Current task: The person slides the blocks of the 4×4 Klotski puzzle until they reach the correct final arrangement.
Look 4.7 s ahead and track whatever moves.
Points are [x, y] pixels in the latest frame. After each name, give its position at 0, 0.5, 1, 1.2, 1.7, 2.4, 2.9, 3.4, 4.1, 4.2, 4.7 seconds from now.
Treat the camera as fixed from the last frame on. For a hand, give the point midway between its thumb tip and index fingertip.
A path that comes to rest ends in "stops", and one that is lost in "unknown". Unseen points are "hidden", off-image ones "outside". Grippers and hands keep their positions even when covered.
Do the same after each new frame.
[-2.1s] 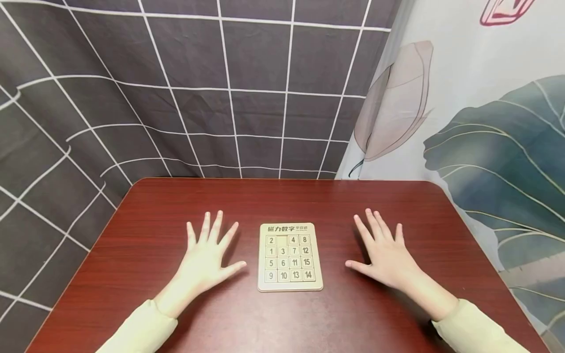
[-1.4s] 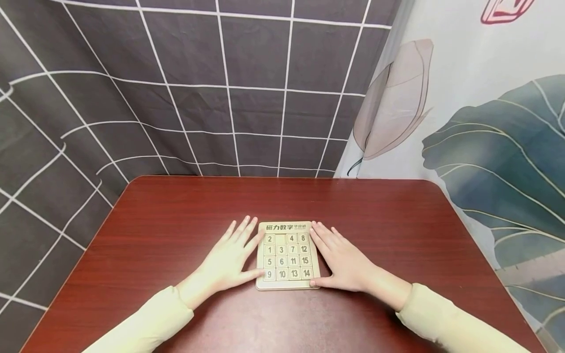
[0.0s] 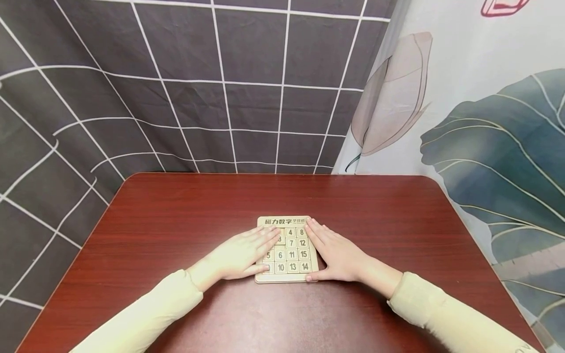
wooden tile numbered 6: [280, 255] [280, 255] [280, 251] [280, 245] stops
wooden tile numbered 9: [267, 268] [267, 268] [267, 268] [267, 268] [267, 268] [267, 268] [267, 268] [269, 267] [281, 267] stops
wooden tile numbered 10: [281, 267] [281, 267] [281, 267] [281, 267] [281, 267] [281, 258] stops
left hand: [278, 252] [278, 247] [280, 274] [280, 267] [279, 266] [278, 278] [275, 272] [265, 284] [271, 278] [267, 274] [265, 285]

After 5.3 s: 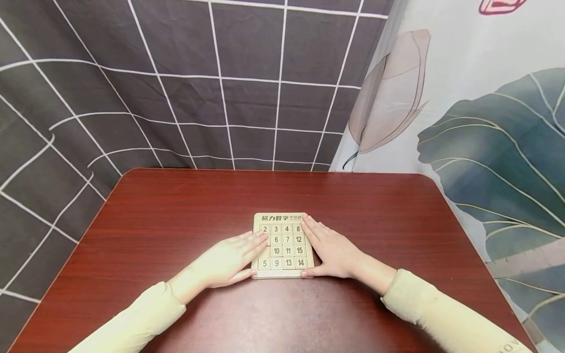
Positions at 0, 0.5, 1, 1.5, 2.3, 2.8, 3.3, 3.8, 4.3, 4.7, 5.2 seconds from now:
wooden tile numbered 2: [265, 228] [265, 228] [265, 228] [265, 230] [265, 236] stops
left hand: [265, 260] [265, 266] [265, 260] [263, 247] [272, 248] [270, 246] [272, 245] [285, 244] [277, 243] [295, 244] [286, 244]

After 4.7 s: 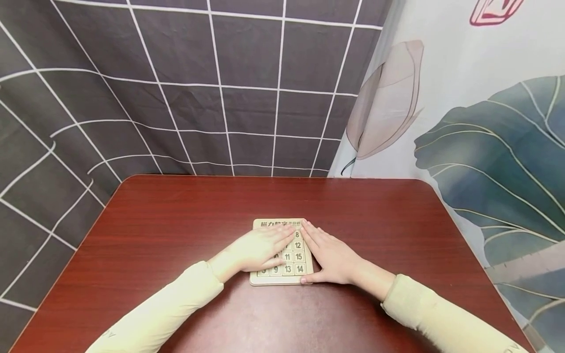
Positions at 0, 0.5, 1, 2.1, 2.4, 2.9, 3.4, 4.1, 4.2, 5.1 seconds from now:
wooden tile numbered 12: [298, 245] [298, 245] [297, 245] [298, 235] stops
wooden tile numbered 14: [300, 269] [300, 269] [300, 269] [300, 269] [300, 269] [300, 269] [300, 269] [301, 260] [300, 257] [301, 255]
wooden tile numbered 15: [298, 257] [298, 257] [298, 257] [298, 257] [300, 255] [299, 248] stops
left hand: [294, 249] [285, 250] [293, 260] [297, 253] [295, 269] [296, 260] [295, 257] [298, 281] [298, 277] [286, 286]

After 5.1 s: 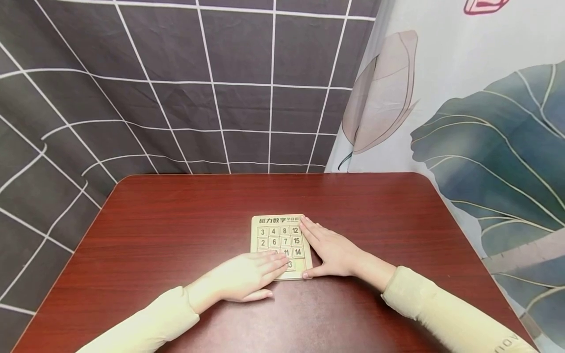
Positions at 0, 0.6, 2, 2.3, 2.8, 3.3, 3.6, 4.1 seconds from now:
wooden tile numbered 1: hidden [263, 253] [263, 253] [263, 253] [263, 253] [264, 254] [264, 254] [263, 266]
wooden tile numbered 5: hidden hidden hidden [263, 266] [274, 266] stops
left hand: [284, 283] [288, 283] [267, 287] [259, 288] [271, 287] [263, 273] [261, 272] [259, 286]

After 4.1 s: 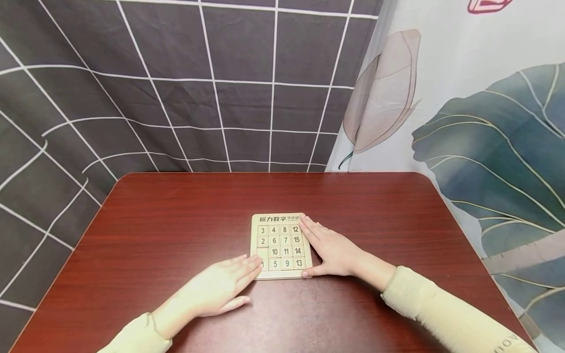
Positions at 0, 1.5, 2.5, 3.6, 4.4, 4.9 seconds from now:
left hand: [259, 285] [263, 252] [263, 250] [262, 243] [284, 243] [275, 244]

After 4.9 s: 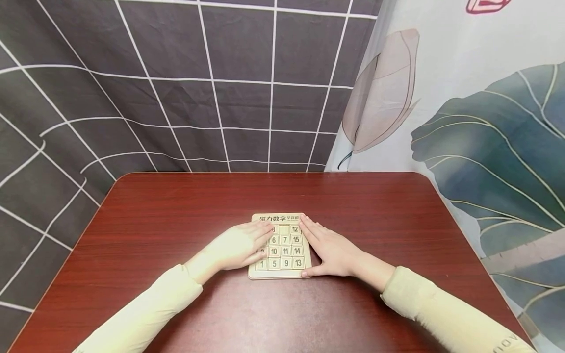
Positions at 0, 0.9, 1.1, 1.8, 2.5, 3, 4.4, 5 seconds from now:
wooden tile numbered 13: [298, 262] [298, 262] [298, 262] [298, 262] [298, 262] [298, 262] [298, 256] [297, 251]
left hand: [274, 244] [287, 243] [282, 244] [293, 249] [294, 250] [295, 262] [294, 269] [297, 279]

